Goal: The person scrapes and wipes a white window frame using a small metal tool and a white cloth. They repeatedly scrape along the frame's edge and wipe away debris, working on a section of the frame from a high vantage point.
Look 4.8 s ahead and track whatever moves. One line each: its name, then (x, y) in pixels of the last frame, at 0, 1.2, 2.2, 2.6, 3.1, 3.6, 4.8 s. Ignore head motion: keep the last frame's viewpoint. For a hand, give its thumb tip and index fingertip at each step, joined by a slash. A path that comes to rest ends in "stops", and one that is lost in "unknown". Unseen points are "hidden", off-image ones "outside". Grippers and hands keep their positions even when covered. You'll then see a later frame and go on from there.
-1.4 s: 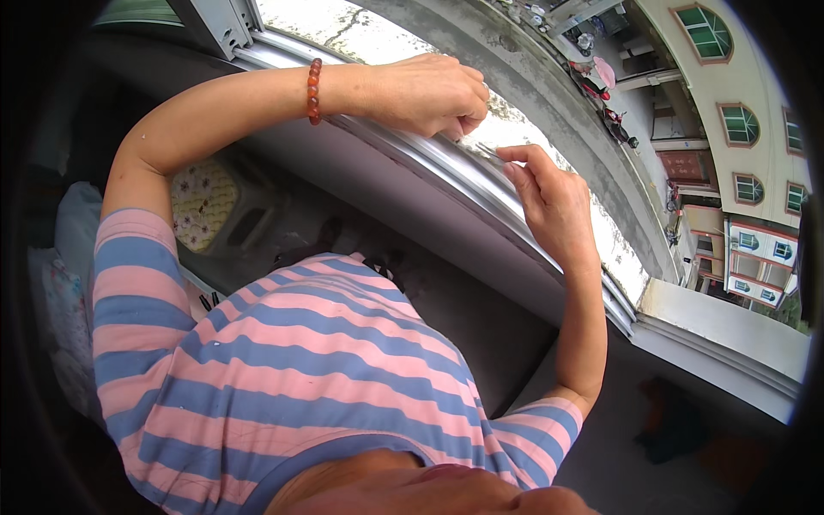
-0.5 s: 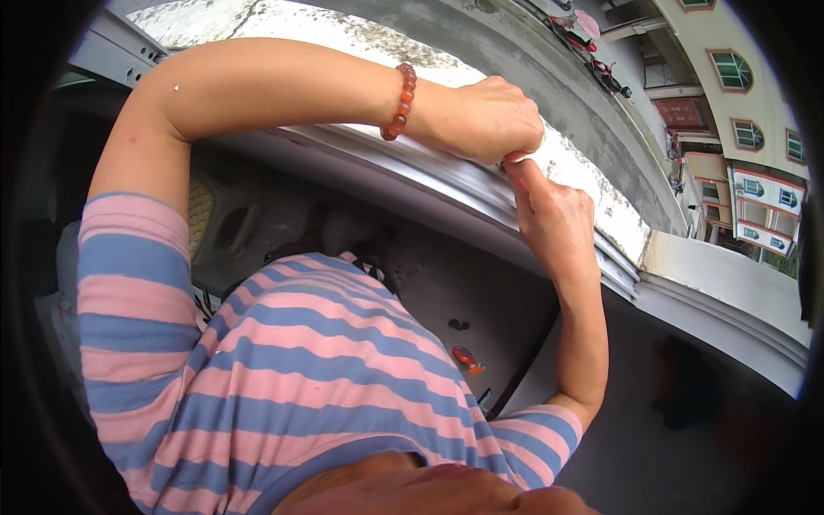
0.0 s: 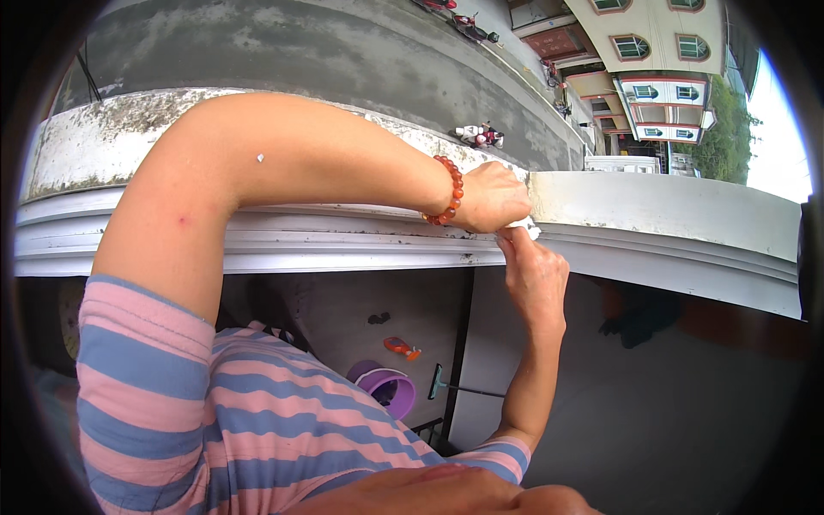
crumpled white cloth: (527, 227) (114, 128) (356, 150) (179, 197) (85, 192) hidden (439, 208)
left hand: (493, 219)/(489, 211) (83, 154)/(85, 150) (302, 183)/(293, 177) (142, 223)/(142, 192) (74, 220)/(72, 205) unknown
right hand: (505, 241)/(508, 232) (126, 160)/(126, 153) (339, 206)/(337, 202) (257, 204)/(243, 192) (118, 173)/(114, 167) (55, 180)/(55, 174) (464, 219)/(465, 218)

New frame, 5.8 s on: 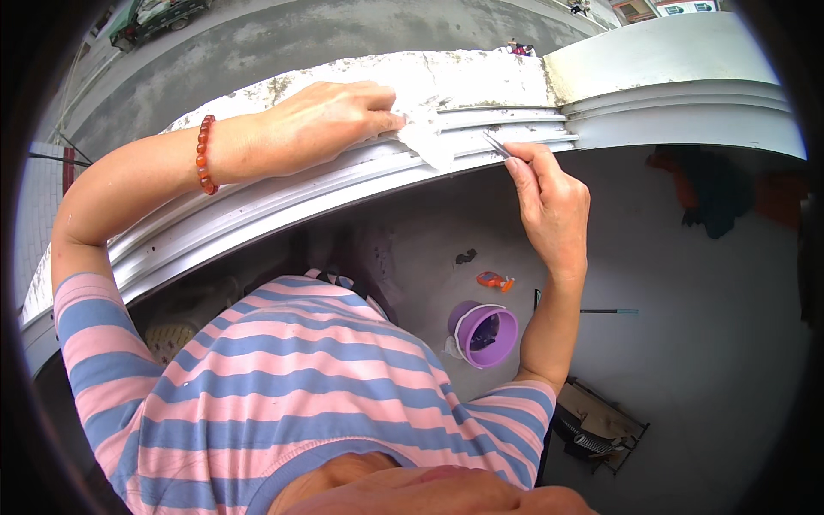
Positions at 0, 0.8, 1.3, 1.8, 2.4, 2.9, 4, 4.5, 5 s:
crumpled white cloth: (422, 134) (282, 202) (489, 160) (464, 160) (419, 200) (404, 187) (516, 141) (293, 211) (273, 203)
small metal tweezers: (497, 145) (388, 202) (503, 238) (527, 253) (462, 200) (414, 189) (537, 151) (318, 208) (333, 184)
left hand: (368, 124)/(396, 117) (245, 214)/(247, 206) (460, 140)/(464, 133) (427, 131)/(443, 127) (368, 187)/(380, 180) (366, 201)/(385, 186) (503, 137)/(512, 123) (265, 235)/(272, 223) (217, 190)/(223, 182)
right hand: (512, 160)/(514, 152) (412, 218)/(408, 203) (512, 257)/(517, 241) (533, 269)/(537, 255) (478, 225)/(483, 204) (451, 197)/(449, 196) (553, 161)/(554, 155) (350, 214)/(356, 204) (363, 186)/(371, 178)

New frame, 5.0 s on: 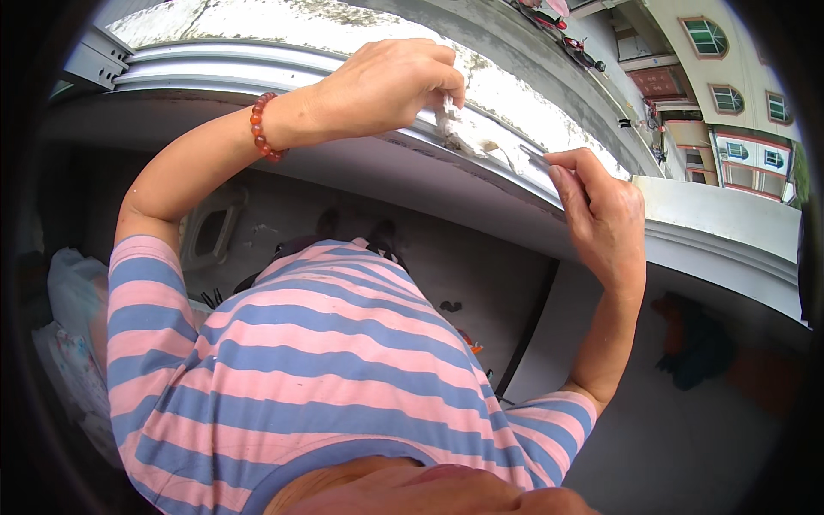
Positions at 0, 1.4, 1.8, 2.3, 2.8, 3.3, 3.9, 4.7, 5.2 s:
crumpled white cloth: (474, 134) (492, 15) (504, 50) (508, 105) (433, 142) (420, 150) (442, 151) (457, 169) (535, 192)
small metal tweezers: (536, 156) (563, 22) (535, 26) (573, 72) (453, 141) (437, 145) (460, 150) (476, 158) (547, 197)
left hand: (439, 90)/(452, 90) outside (505, 30)/(517, 5) (522, 71)/(521, 51) (416, 141)/(428, 123) (398, 139)/(402, 130) (401, 148)/(414, 131) (431, 167)/(447, 144) (511, 203)/(525, 192)
right hand: (557, 170)/(560, 169) (547, 28)/(543, 28) (524, 31)/(519, 39) (558, 91)/(551, 101) (468, 155)/(483, 159) (455, 158)/(473, 165) (486, 163)/(496, 160) (493, 175)/(504, 177) (557, 208)/(564, 208)

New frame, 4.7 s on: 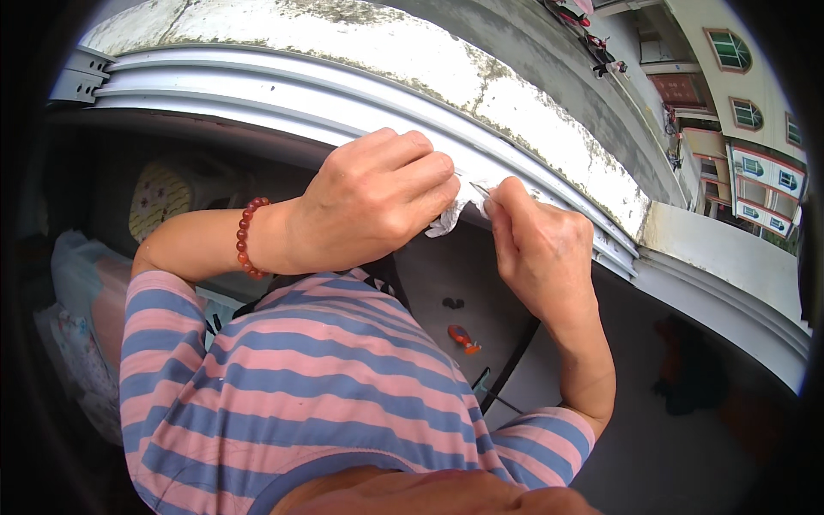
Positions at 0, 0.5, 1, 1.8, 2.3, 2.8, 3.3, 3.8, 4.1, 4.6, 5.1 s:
crumpled white cloth: (456, 206) (545, 230) (512, 219) (598, 258) (615, 260) (606, 255) (606, 252) (671, 165) (653, 196) (620, 245) (627, 255)
small metal tweezers: (480, 191) (558, 232) (518, 211) (614, 263) (618, 270) (607, 264) (635, 240) (661, 214) (676, 199) (636, 261) (625, 261)
left hand: (426, 201)/(446, 177) (517, 240)/(533, 229) (478, 201)/(488, 195) (586, 239)/(592, 236) (592, 234)/(608, 245) (581, 237)/(601, 244) (581, 243)/(601, 248) (671, 141)/(690, 142) (656, 126)/(674, 134) (607, 224)/(628, 241) (601, 246)/(601, 240)
right hand: (499, 210)/(511, 217) (567, 245)/(575, 247) (530, 229)/(536, 229) (622, 276)/(626, 281) (624, 280)/(630, 285) (613, 268)/(616, 269) (610, 261)/(608, 272) (678, 169)/(673, 174) (683, 204)/(679, 209) (643, 274)/(643, 279) (628, 266)/(630, 276)

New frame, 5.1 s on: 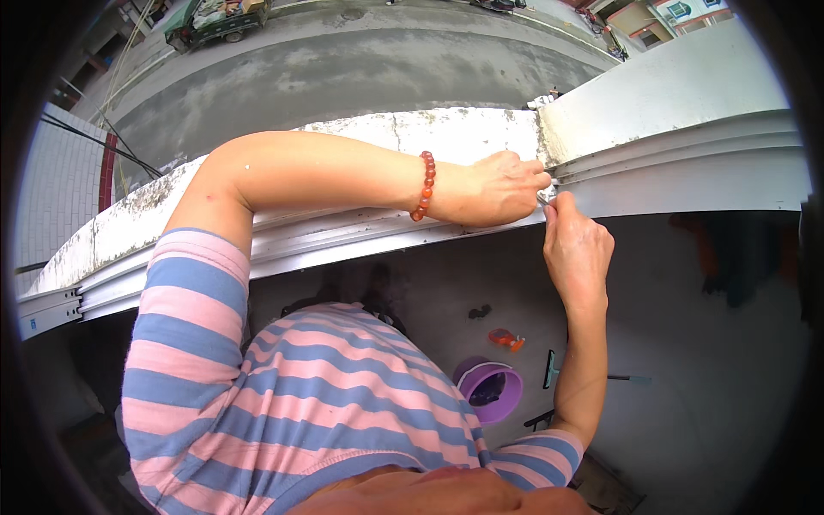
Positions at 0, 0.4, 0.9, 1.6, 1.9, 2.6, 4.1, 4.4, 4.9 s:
crumpled white cloth: (547, 192) (480, 195) (481, 195) (478, 194) (486, 161) (500, 60) (459, 201) (447, 199) (478, 64)
small metal tweezers: (545, 202) (509, 198) (517, 195) hidden hidden (577, 109) (486, 194) (525, 158) (598, 93)
left hand: (509, 204)/(504, 197) (436, 195)/(474, 194) (444, 195)/(448, 190) (451, 201)/(451, 189) (440, 160)/(460, 148) (484, 50)/(503, 24) (417, 207)/(430, 195) (419, 207)/(425, 191) (450, 58)/(460, 46)
right hand: (551, 205)/(562, 215) (531, 201)/(538, 204) (546, 203)/(543, 201) (489, 198)/(500, 204) (493, 160)/(498, 173) (592, 117)/(601, 131) (500, 195)/(511, 201) (460, 195)/(470, 195) (601, 107)/(601, 114)

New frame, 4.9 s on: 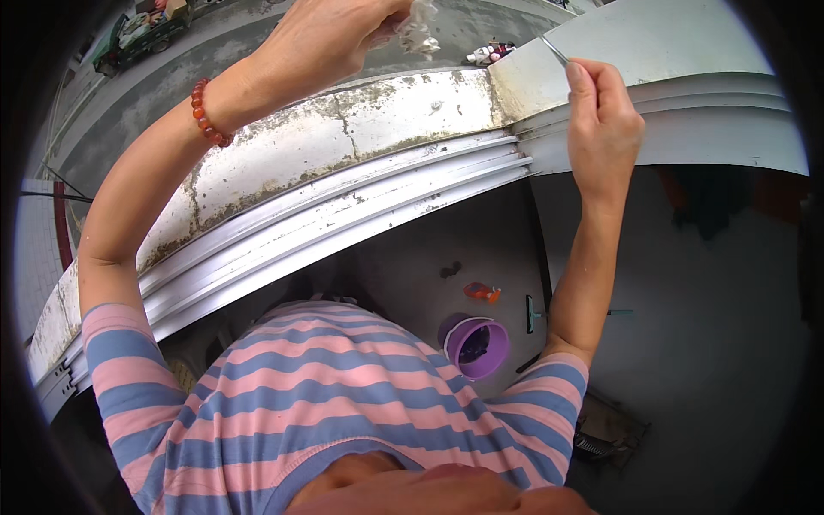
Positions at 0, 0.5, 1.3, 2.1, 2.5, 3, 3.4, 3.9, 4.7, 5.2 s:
crumpled white cloth: (417, 31) (495, 132) (709, 90) hidden hidden hidden hidden hidden (685, 98) (544, 130)
small metal tweezers: (555, 50) (521, 164) (661, 167) hidden hidden hidden hidden hidden hidden hidden
left hand: (385, 29)/(395, 14) (470, 138)/(480, 130) (695, 102)/(698, 78) unknown
right hand: (559, 65)/(559, 72) (533, 175)/(539, 179) (660, 199)/(670, 184) unknown

